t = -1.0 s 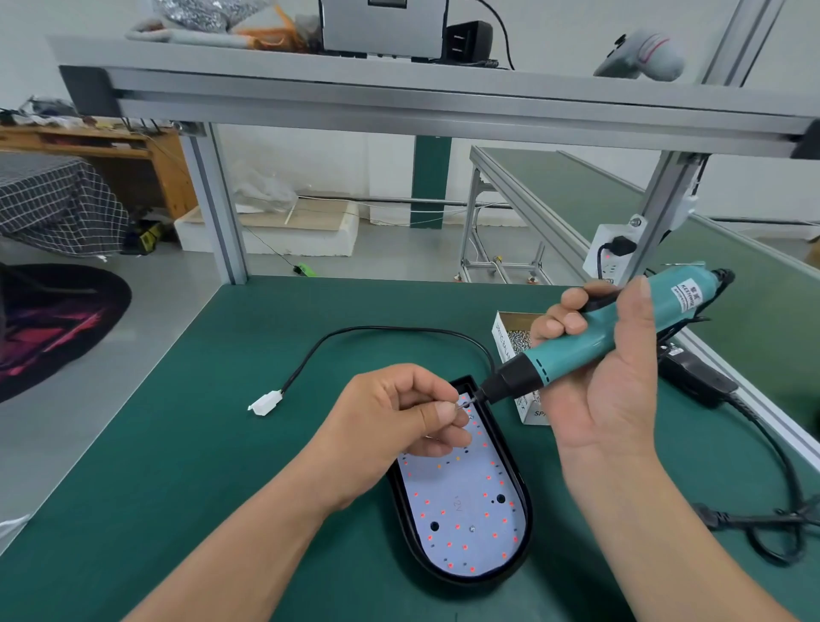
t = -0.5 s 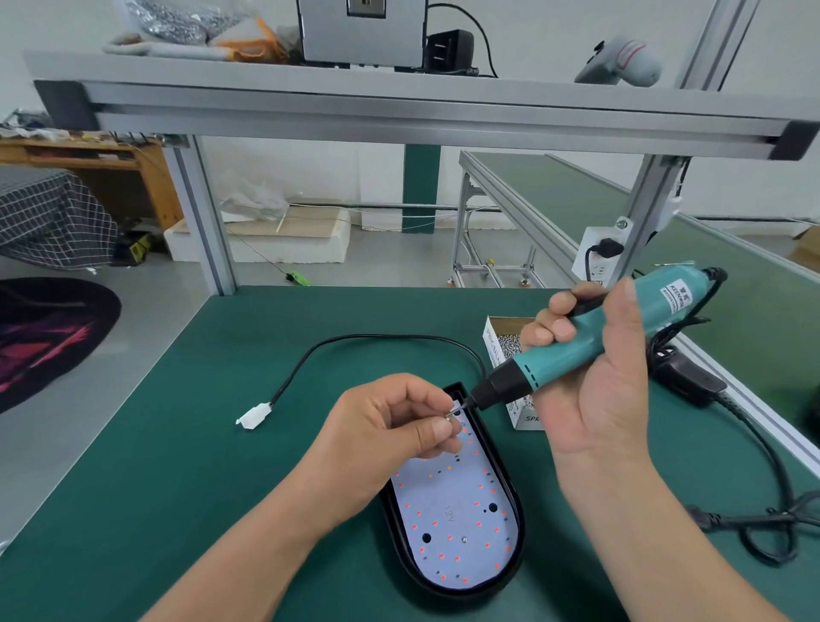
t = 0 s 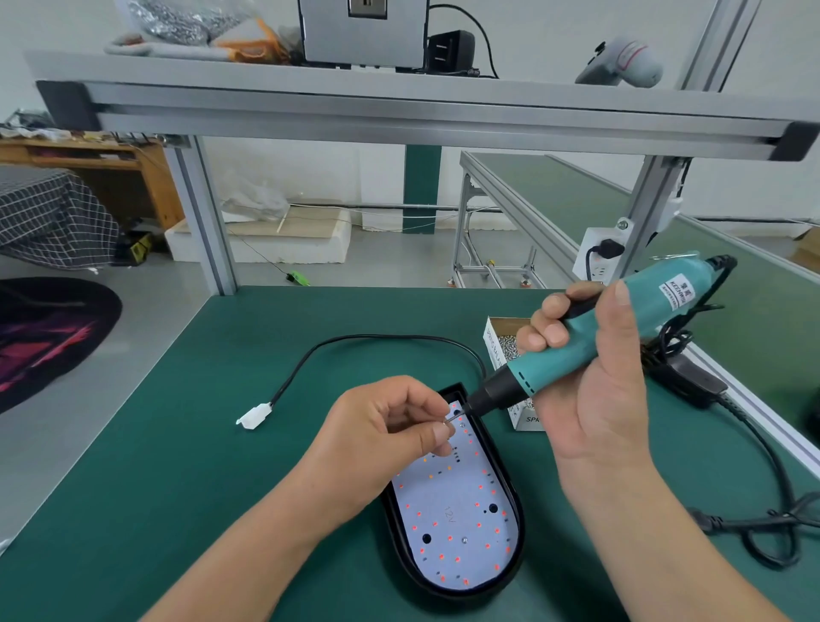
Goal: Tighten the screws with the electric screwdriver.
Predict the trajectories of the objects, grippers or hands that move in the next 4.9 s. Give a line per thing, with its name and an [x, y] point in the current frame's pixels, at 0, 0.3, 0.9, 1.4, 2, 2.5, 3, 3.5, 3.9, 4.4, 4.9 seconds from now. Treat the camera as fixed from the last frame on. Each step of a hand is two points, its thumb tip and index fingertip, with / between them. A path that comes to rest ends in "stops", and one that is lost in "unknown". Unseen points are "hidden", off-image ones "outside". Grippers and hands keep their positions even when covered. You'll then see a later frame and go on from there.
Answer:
teal electric screwdriver: [589, 336] [575, 338] [572, 348] [552, 349] [536, 353] [515, 349] [502, 353] [570, 345] [651, 371] [645, 401] [650, 405]
black LED lamp housing with cable: [452, 500] [452, 500] [452, 500] [464, 501] [475, 507] [477, 507] [474, 507] [468, 494] [423, 466] stops
small silver screw: [447, 422] [443, 429] [443, 424] [425, 433] [414, 448] [407, 454] [401, 459] hidden hidden hidden hidden
left hand: [445, 429]/[444, 413] [436, 436]/[444, 421] [377, 383]/[389, 380] [421, 478]/[418, 413] [438, 475]/[419, 376] [438, 475]/[426, 382] [434, 476]/[423, 389] [431, 463]/[417, 380] [394, 415]/[376, 352] [377, 389]/[367, 362] [302, 386]/[290, 380]
right hand: [605, 285]/[573, 299] [579, 290]/[548, 302] [592, 293]/[558, 310] [560, 298]/[535, 316] [522, 305]/[507, 325] [486, 323]/[472, 325] [462, 344]/[448, 346] [577, 287]/[541, 307] [625, 329]/[629, 334] [610, 359]/[628, 368] [609, 349]/[641, 329]

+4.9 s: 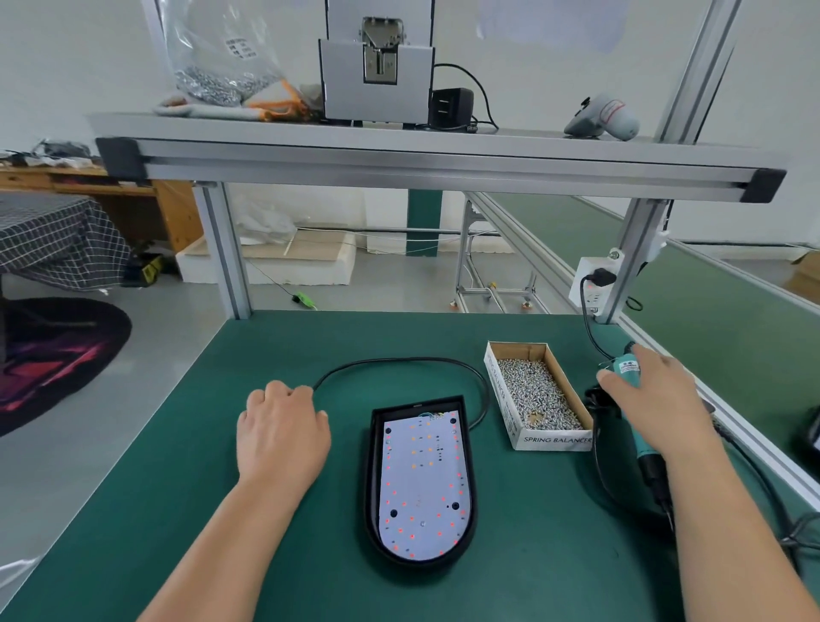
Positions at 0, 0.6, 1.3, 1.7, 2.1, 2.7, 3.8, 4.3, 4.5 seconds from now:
black LED lamp housing with cable: [422, 481] [420, 482] [429, 447] [441, 408] [433, 409] [463, 482] [461, 431] [686, 362] outside
left hand: [314, 406]/[303, 400] [329, 423]/[347, 428] [368, 437]/[368, 446] [395, 397]/[430, 427] [422, 433]/[433, 434] [428, 477]/[442, 461] [392, 407]/[406, 411] [350, 377]/[369, 398] [348, 377]/[367, 400]
right hand: [601, 374]/[632, 354] [457, 419]/[461, 394] [459, 400]/[457, 412] [473, 388]/[465, 381] [509, 353]/[469, 363] [483, 368]/[473, 354] [508, 398]/[498, 368] [797, 354]/[786, 301] outside

